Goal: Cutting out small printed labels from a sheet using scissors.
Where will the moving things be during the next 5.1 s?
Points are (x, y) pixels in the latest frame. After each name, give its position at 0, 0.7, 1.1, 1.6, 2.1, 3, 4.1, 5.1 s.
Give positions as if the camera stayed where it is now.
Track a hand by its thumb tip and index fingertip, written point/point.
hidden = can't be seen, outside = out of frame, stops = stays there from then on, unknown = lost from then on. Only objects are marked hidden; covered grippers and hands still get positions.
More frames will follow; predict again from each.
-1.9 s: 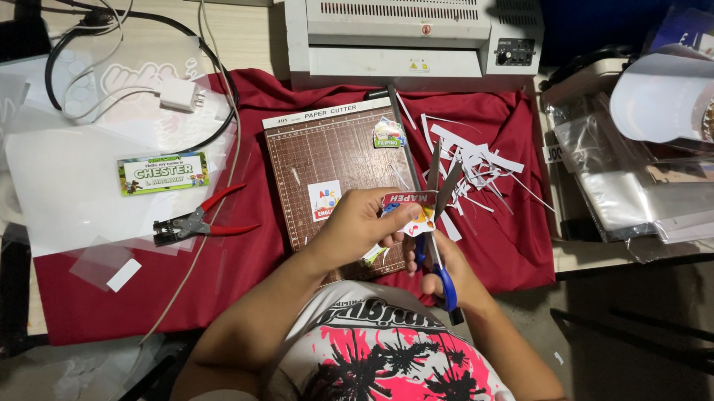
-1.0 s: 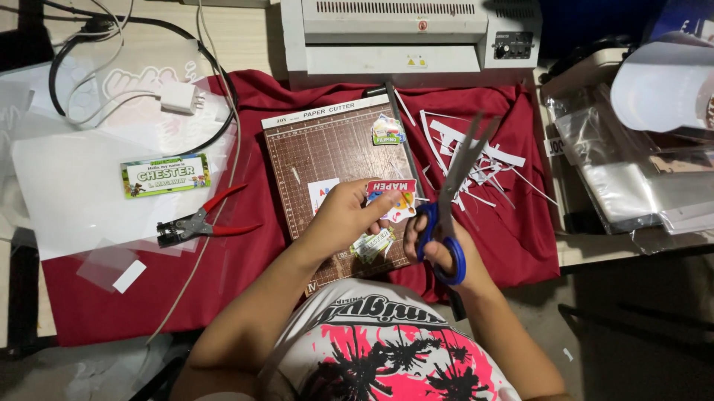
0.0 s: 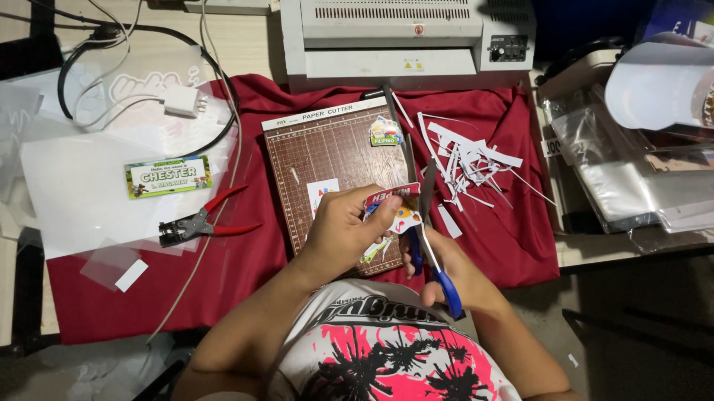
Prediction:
blue-handled scissors: (425, 234) (420, 231) (420, 232) (419, 229) (427, 228) (465, 218) (468, 216) (422, 177)
MAPEH label: (397, 207) (384, 206) (383, 206) (390, 207) (411, 213) (464, 204) (481, 209) (386, 209)
left hand: (398, 203)/(401, 215) (393, 200)/(393, 213) (391, 203)/(395, 219) (396, 203)/(403, 216) (410, 207)/(416, 218) (433, 203)/(437, 219) (442, 208)/(445, 220) (362, 195)/(385, 199)
right hand: (433, 302)/(395, 237) (425, 297)/(401, 249) (420, 294)/(403, 247) (417, 293)/(389, 242) (417, 292)/(391, 240) (492, 290)/(441, 231) (483, 283)/(453, 222) (397, 206)/(396, 199)

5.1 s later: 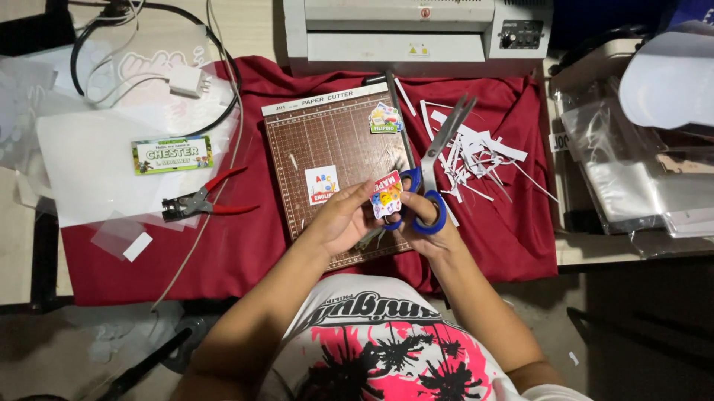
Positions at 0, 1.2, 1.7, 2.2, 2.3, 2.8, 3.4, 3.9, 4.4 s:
blue-handled scissors: (430, 165) (397, 124) (396, 137) (422, 187) (423, 189) (443, 154) (396, 200) stops
MAPEH label: (386, 195) (386, 107) (377, 115) stops
ABC ENGLISH label: (322, 185) (322, 185) (322, 185) (325, 188) (332, 173) (373, 164) (352, 130) (356, 136) (354, 140)
left hand: (367, 182)/(391, 187) (383, 135)/(382, 137) (327, 181)/(322, 169) (325, 189)/(318, 171) (330, 176)/(326, 173) (373, 184)/(374, 175) (366, 147)/(371, 128) (373, 158)/(376, 143) (372, 161)/(377, 146)
right hand: (402, 194)/(402, 186) (395, 145)/(399, 130) (391, 155)/(397, 139) (405, 206)/(412, 195) (403, 208)/(408, 199) (401, 181)/(410, 172) (398, 264)/(375, 216) (398, 266)/(375, 216) (392, 261)/(378, 227)

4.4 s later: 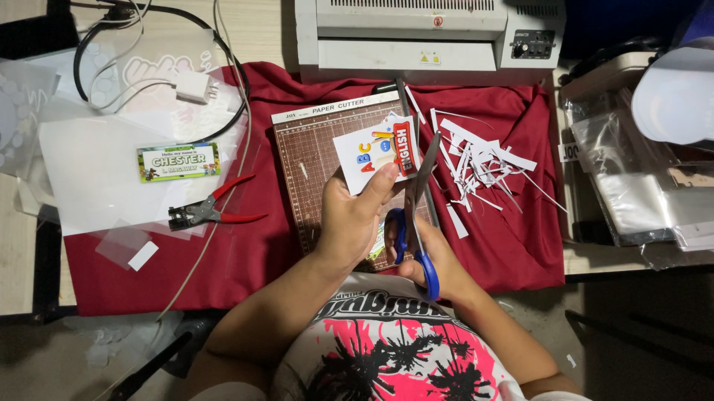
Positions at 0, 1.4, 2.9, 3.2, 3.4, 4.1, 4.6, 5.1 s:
blue-handled scissors: (411, 209) (412, 210) (426, 207) (429, 207) (431, 205) stops
ABC ENGLISH label: (376, 155) (378, 155) (397, 177) (400, 181) (404, 184) (403, 186) (401, 187) (391, 157)
left hand: (388, 172)/(392, 157) (389, 171)/(394, 152) (405, 193)/(412, 180) (408, 196)/(416, 189) (411, 200)/(416, 198) (410, 201)/(415, 197) (409, 204)/(415, 191) (385, 177)/(393, 168)
right hand: (408, 273)/(390, 237) (398, 265)/(398, 237) (419, 273)/(398, 234) (421, 271)/(400, 235) (424, 273)/(399, 231) (426, 269)/(400, 217) (432, 274)/(405, 216) (439, 274)/(410, 217)

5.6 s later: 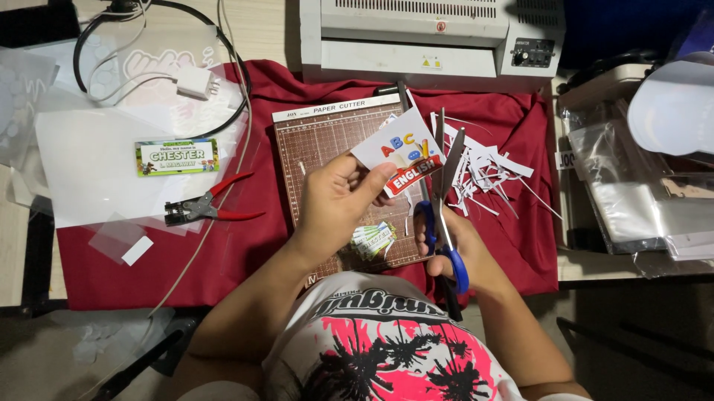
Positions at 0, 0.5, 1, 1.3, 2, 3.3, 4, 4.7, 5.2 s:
ABC ENGLISH label: (397, 154) (403, 146) (405, 146) (409, 150) (414, 162) (416, 162) (421, 164) (422, 171) (421, 172)
left hand: (387, 171)/(394, 164) (386, 158)/(386, 169) (387, 153)/(380, 171) (393, 159)/(391, 171) (399, 172)/(395, 184) (395, 169)/(390, 179) (402, 162)/(401, 145) (402, 168)/(401, 152) (402, 170)/(398, 165)
right hand: (442, 272)/(418, 227) (436, 271)/(423, 229) (435, 269)/(423, 231) (443, 274)/(418, 229) (441, 281)/(409, 232) (440, 279)/(422, 233) (446, 286)/(421, 234) (443, 286)/(409, 242) (442, 289)/(405, 244)

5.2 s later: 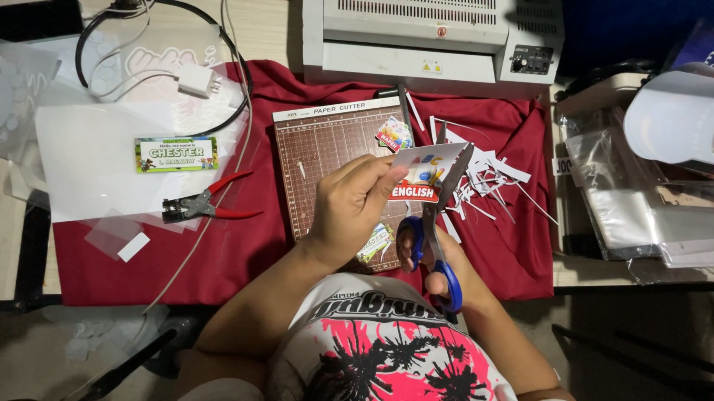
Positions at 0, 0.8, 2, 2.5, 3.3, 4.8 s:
blue-handled scissors: (433, 216) (441, 218) (441, 222) (441, 222) (448, 220) (444, 215)
ABC ENGLISH label: (424, 173) (424, 176) (429, 188) (429, 189) (427, 187) (419, 175)
left hand: (404, 170)/(401, 165) (401, 170)/(393, 174) (411, 189)/(406, 200) (410, 190)/(403, 199) (404, 183)/(394, 190) (404, 164)/(400, 155)
right hand: (442, 289)/(405, 244) (444, 289)/(418, 238) (438, 290)/(406, 240) (436, 289)/(406, 232) (451, 288)/(420, 227) (453, 285)/(430, 234)

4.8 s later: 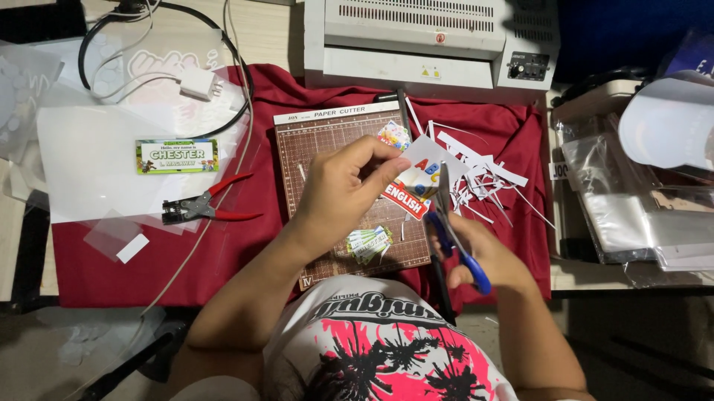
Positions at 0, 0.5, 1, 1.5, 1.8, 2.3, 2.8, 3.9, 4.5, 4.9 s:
ABC ENGLISH label: (419, 177) (423, 182) (427, 191) (433, 195) (433, 197) (437, 199) (433, 200) (407, 186) stops
left hand: (405, 166)/(401, 158) (403, 173)/(399, 169) (400, 183)/(397, 181) (406, 190)/(400, 190) (406, 194)/(399, 194) (412, 198)/(404, 200) (407, 195)/(402, 195) (369, 154)/(389, 161) (405, 188)/(413, 182) (406, 188)/(413, 184)
right hand: (452, 286)/(430, 236) (432, 276)/(419, 250) (439, 280)/(416, 248) (425, 272)/(412, 244) (415, 268)/(408, 239) (418, 271)/(410, 234) (413, 256)/(412, 236) (428, 254)/(431, 236) (425, 260)/(423, 231) (428, 255)/(426, 231)

